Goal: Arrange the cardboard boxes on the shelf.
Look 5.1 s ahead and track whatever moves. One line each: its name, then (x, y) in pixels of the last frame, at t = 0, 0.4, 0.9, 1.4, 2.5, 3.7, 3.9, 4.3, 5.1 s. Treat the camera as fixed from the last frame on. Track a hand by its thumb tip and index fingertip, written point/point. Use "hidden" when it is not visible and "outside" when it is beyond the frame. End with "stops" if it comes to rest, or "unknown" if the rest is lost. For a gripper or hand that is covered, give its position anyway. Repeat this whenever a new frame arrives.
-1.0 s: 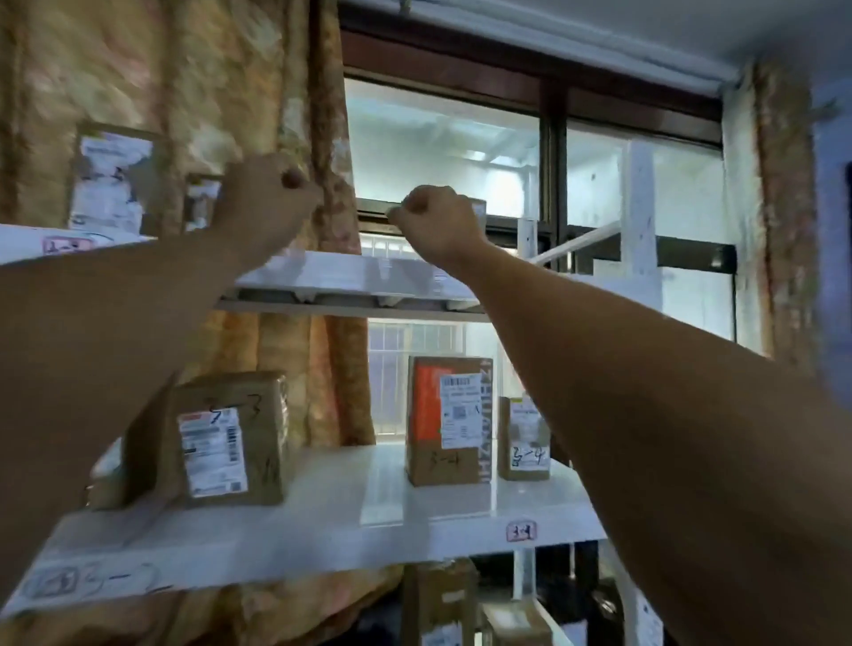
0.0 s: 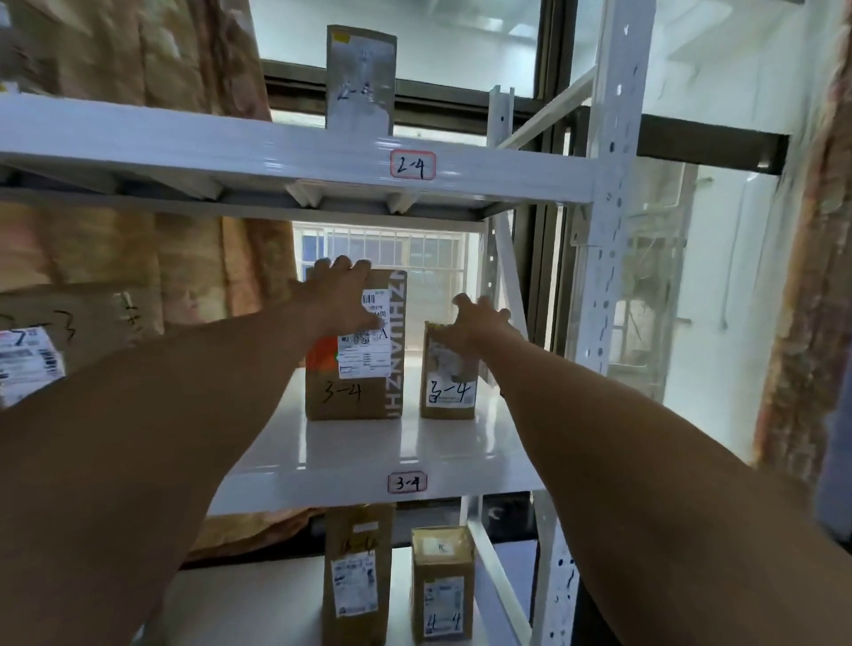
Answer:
cardboard box with orange patch and lettered tape: (355, 345) (363, 348) (375, 348) (376, 347) outside hidden hidden hidden hidden
small cardboard box with white label marked 3-4: (450, 370) (469, 373) (471, 374) (475, 374) hidden hidden hidden hidden hidden
left hand: (392, 332)/(366, 280) (386, 323)/(366, 279) (374, 296)/(365, 279) (372, 303)/(363, 286) outside outside outside outside outside
right hand: (429, 331)/(458, 302) (438, 348)/(459, 325) (442, 350)/(463, 319) (445, 349)/(463, 319) outside outside outside outside outside

